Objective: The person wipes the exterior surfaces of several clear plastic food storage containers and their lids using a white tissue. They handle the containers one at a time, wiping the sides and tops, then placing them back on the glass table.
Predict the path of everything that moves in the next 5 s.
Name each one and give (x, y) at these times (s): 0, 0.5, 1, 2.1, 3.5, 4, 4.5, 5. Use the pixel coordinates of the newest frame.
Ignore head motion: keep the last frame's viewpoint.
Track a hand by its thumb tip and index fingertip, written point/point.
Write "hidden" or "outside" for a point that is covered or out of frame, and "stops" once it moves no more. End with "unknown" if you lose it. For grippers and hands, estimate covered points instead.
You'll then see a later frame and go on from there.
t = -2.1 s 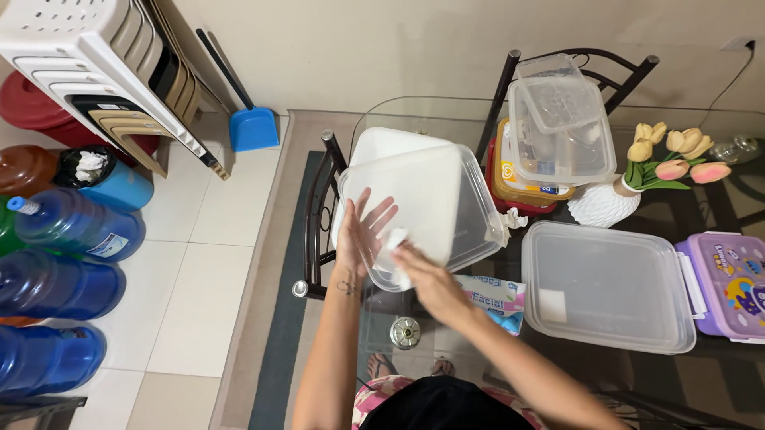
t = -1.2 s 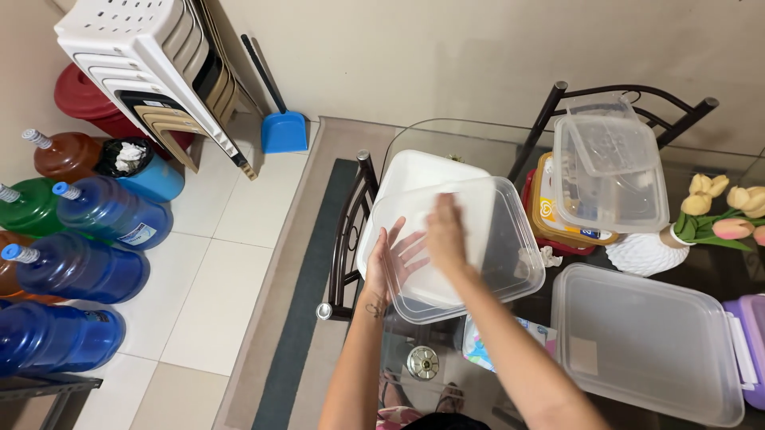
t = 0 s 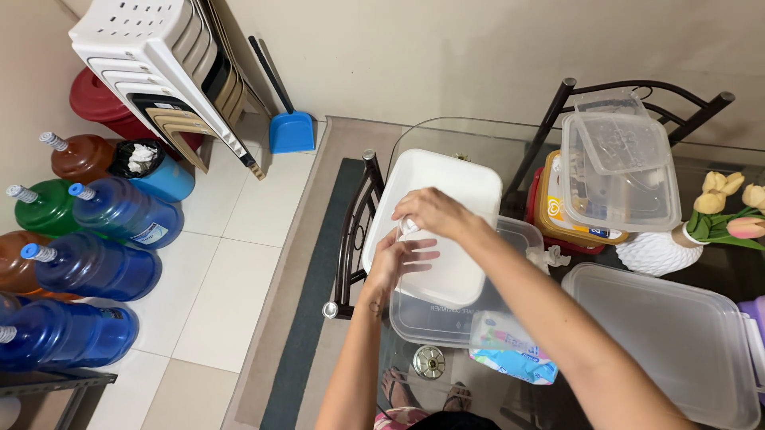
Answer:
clear plastic lid: (466, 282) (471, 309) (466, 323) (452, 243) (462, 188) (425, 220) (471, 250) (476, 252)
white wiping tissue: (409, 223) hidden hidden (529, 222) (443, 312) (528, 252) (520, 228) (511, 204)
left hand: (404, 250)/(417, 227) (409, 240)/(425, 241) (421, 245)/(430, 259) (383, 209)/(401, 213) (422, 231)/(421, 219) (368, 242)/(375, 241) (401, 247)/(406, 237) (401, 248)/(400, 234)
right hand: (410, 216)/(394, 215) (414, 224)/(391, 217) (428, 230)/(419, 221) (530, 217)/(552, 208) (445, 277)/(456, 269) (535, 229)/(547, 221) (464, 255)/(468, 233) (499, 220)/(501, 204)

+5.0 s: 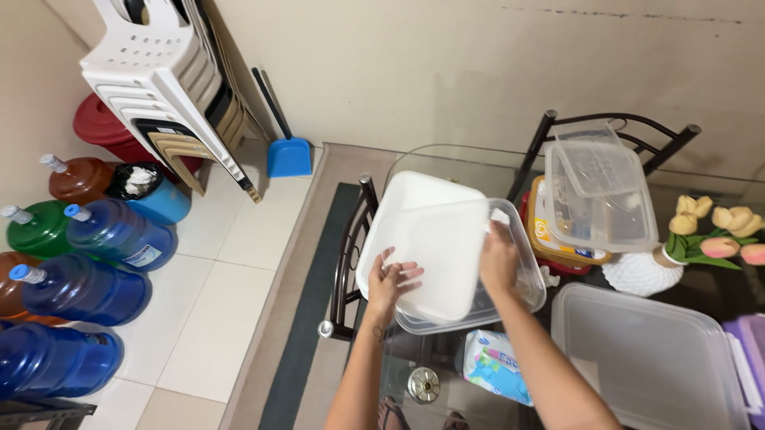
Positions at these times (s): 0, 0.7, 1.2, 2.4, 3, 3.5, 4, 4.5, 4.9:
clear plastic lid: (466, 265) (460, 257) (453, 250) (444, 242) stops
white wiping tissue: (498, 219) (458, 212) (403, 277) (449, 294) (476, 275) (497, 261) (468, 276) (439, 291) (484, 220)
left hand: (393, 262)/(393, 250) (393, 257)/(393, 243) (372, 245)/(385, 242) (390, 253)/(381, 245) stops
right hand: (487, 234)/(489, 219) (447, 221)/(451, 204) (405, 291)/(395, 272) (454, 300)/(455, 297) (450, 298)/(451, 297) (492, 266)/(497, 274) (452, 290)/(450, 287) (413, 304)/(408, 290) (450, 220)/(457, 199)

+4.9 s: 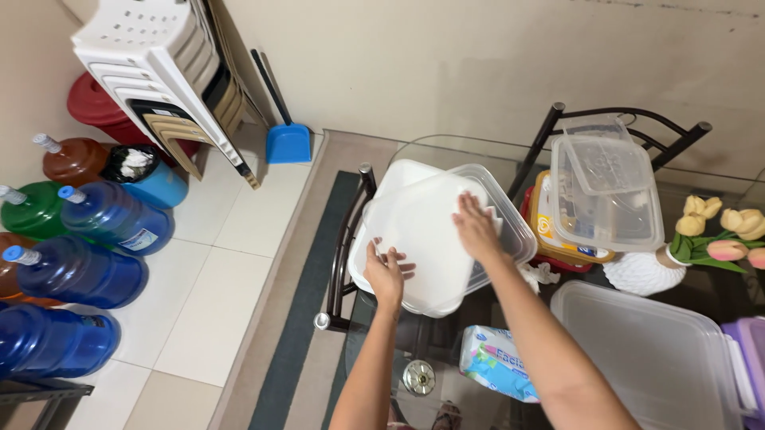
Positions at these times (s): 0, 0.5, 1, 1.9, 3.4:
clear plastic lid: (445, 236) (440, 241) (485, 270) (448, 265) (451, 242)
white wiping tissue: (489, 217) (482, 282) (503, 210) (508, 234) (427, 272)
left hand: (392, 249)/(382, 239) (383, 250)/(372, 241) (368, 226)/(408, 220) (394, 265)/(386, 243) (384, 243)/(399, 234)
right hand: (455, 215)/(462, 195) (451, 307)/(442, 291) (491, 221)/(486, 215) (473, 242)/(486, 217) (423, 298)/(415, 276)

